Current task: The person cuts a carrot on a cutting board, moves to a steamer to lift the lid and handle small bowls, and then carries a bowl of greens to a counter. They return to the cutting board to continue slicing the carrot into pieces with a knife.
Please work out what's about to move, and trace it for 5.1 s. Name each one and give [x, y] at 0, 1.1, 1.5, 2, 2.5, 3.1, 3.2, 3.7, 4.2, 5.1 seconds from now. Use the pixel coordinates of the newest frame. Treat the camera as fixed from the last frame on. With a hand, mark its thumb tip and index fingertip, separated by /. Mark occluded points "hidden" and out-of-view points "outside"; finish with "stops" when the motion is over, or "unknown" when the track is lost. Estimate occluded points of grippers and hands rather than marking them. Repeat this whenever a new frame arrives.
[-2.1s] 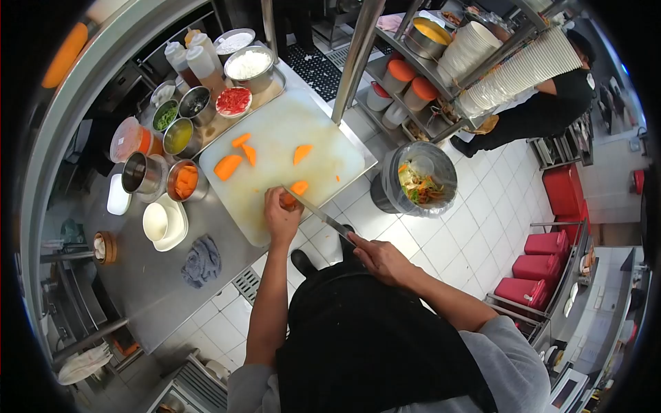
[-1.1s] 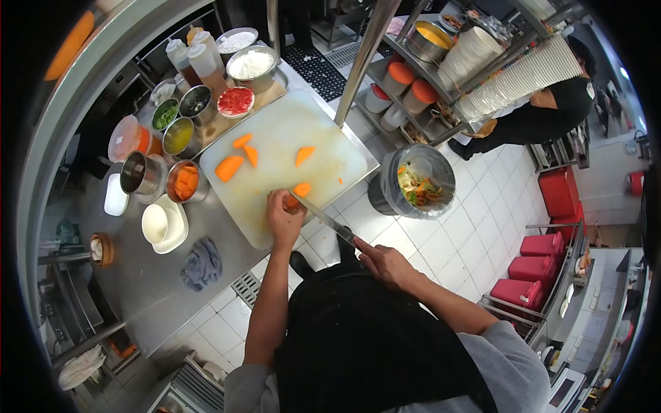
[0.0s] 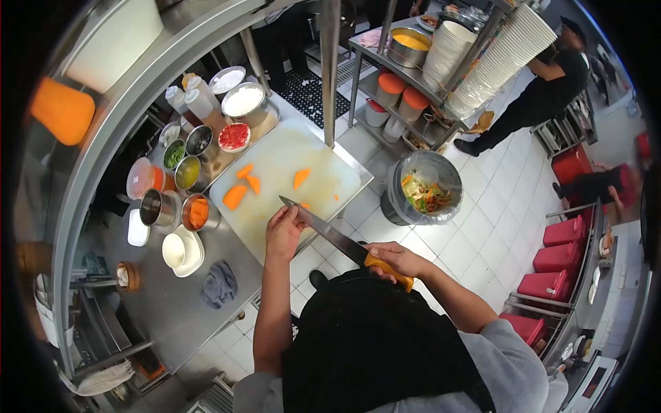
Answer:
kitchen knife with orange handle: [349, 247] [363, 228] [346, 231] [334, 242] [331, 243] stops
large carrot chunk: [304, 208] [304, 208] [289, 218] [286, 221] [282, 223] [278, 223] [277, 223] [276, 225] [277, 225] [282, 222]
left hand: [292, 205]/[295, 201] [287, 223]/[288, 205] [292, 223]/[279, 214] [293, 225]/[282, 219] stops
right hand: [371, 247]/[358, 249] [383, 240]/[372, 236] [369, 251]/[364, 239] [359, 260]/[350, 244] [359, 262]/[351, 245] [354, 257]/[346, 241] [352, 254]/[343, 240] [351, 248]/[343, 239] [350, 252]/[341, 240] [353, 263]/[346, 245]

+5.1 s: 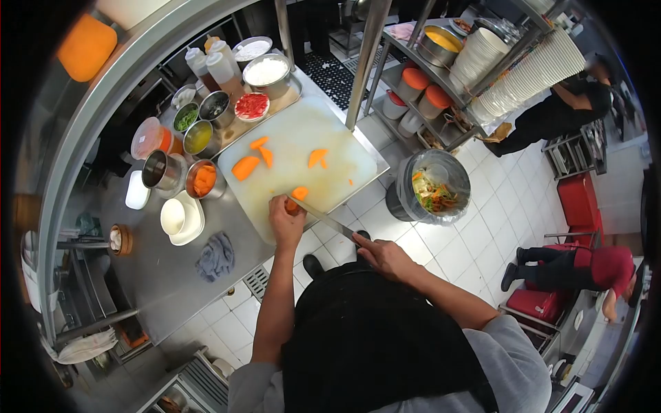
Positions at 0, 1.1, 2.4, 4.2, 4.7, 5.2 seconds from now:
kitchen knife with orange handle: [339, 227] [345, 209] [344, 150] [344, 150] hidden hidden
small bamboo basket of white buns: [121, 240] [121, 240] [121, 240] hidden [114, 348] [82, 295]
left hand: [301, 204]/[291, 196] [297, 204]/[289, 195] [283, 398]/[285, 393] unknown
right hand: [360, 250]/[355, 231] [359, 234]/[352, 220] [228, 295]/[216, 283] unknown

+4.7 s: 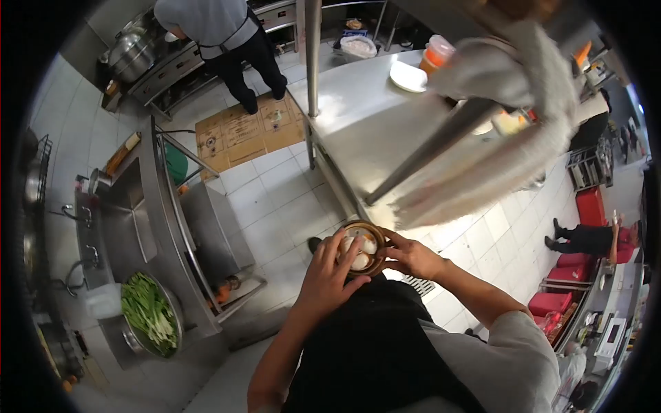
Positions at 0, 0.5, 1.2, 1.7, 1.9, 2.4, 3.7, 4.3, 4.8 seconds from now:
small bamboo basket of white buns: [360, 249] [222, 162] [172, 113] [160, 110] [163, 101] [170, 69] [157, 32] [128, 29] [129, 46]
domed metal steamer lid: [131, 54] [131, 54] [131, 54] [131, 54] [131, 54] [131, 54] [130, 54] [115, 56] [111, 57]
left hand: [368, 277]/[357, 238] [242, 178]/[231, 155] [148, 34]/[142, 35] [144, 31]/[147, 28] [158, 21]/[158, 19] [180, 12]/[190, 12] [117, 38]/[117, 36] [98, 46]/[99, 45] [93, 52]/[95, 51]
right hand: [384, 267]/[379, 252] [251, 187]/[248, 176] [193, 126]/[189, 117] [179, 118]/[175, 113] [178, 109]/[175, 104] [183, 79]/[183, 74] [164, 37]/[165, 33] [136, 30]/[137, 28] [136, 43]/[137, 42]

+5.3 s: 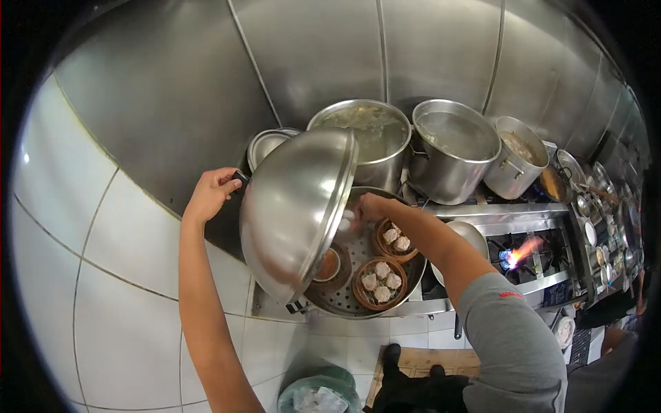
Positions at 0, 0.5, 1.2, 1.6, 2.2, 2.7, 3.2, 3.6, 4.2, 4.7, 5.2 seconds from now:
domed metal steamer lid: [296, 212] [326, 224] [367, 248] [426, 257] [426, 257] hidden hidden hidden hidden hidden hidden
left hand: [237, 178]/[241, 172] [272, 183]/[272, 175] [354, 213]/[350, 195] [423, 349]/[426, 337] [472, 361]/[471, 352] [452, 359]/[452, 355] unknown
right hand: [362, 222]/[358, 216] [453, 244]/[448, 237] [478, 360]/[480, 357] [480, 317]/[483, 306] [464, 340]/[462, 339] outside outside outside outside unknown

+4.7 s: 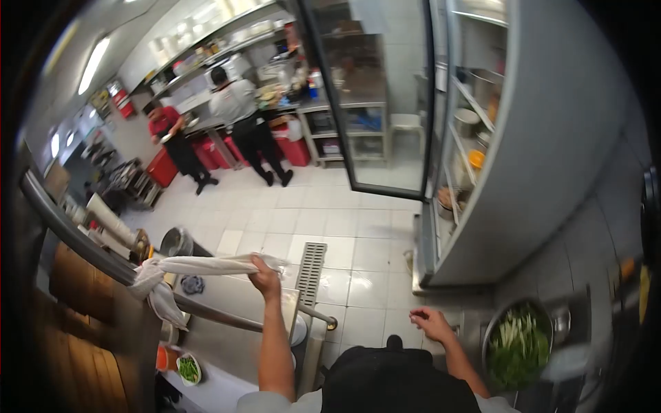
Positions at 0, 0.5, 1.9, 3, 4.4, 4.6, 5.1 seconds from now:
white square dish for greens: [188, 369] hidden [191, 353] [256, 150] [317, 99] stops
knotted white towel: [207, 266] [201, 318] stops
left hand: [252, 253]/[255, 250] [243, 297]/[248, 295] [215, 367]/[216, 366] [249, 157]/[254, 158] [285, 190]/[283, 193] [275, 173]/[275, 178] [283, 224]/[288, 228]
right hand: [412, 315]/[411, 312] [367, 250]/[368, 249] [286, 217]/[289, 218] [265, 145]/[267, 145] [329, 115]/[329, 115] [327, 147]/[327, 148] [291, 164]/[293, 165]

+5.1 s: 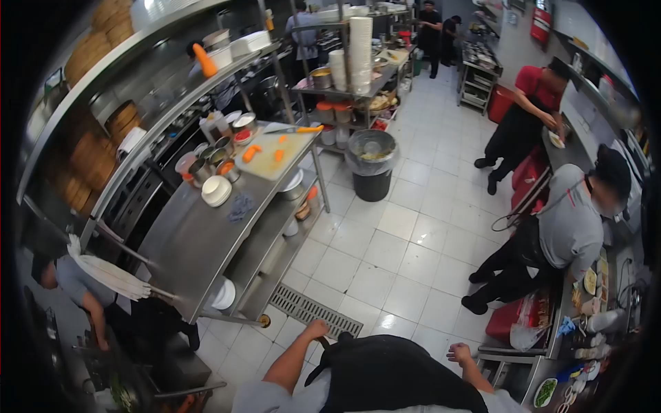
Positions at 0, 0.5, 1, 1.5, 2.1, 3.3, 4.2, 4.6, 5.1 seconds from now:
kitchen knife with orange handle: [293, 130] [293, 130] [293, 130] [293, 130] [292, 130] [294, 156] [298, 163] [295, 163] [293, 167]
left hand: [329, 323]/[325, 328] [298, 269]/[296, 262] [275, 198]/[269, 195] [284, 157]/[275, 151] [272, 149]/[272, 146] [276, 162]/[275, 159] stops
right hand: [449, 343]/[448, 344] [409, 296]/[410, 297] [359, 189]/[360, 188] [312, 138]/[312, 134] [308, 137]/[304, 130] [305, 165]/[308, 161] [310, 172]/[312, 168] [305, 171]/[308, 168] [303, 174]/[305, 173]

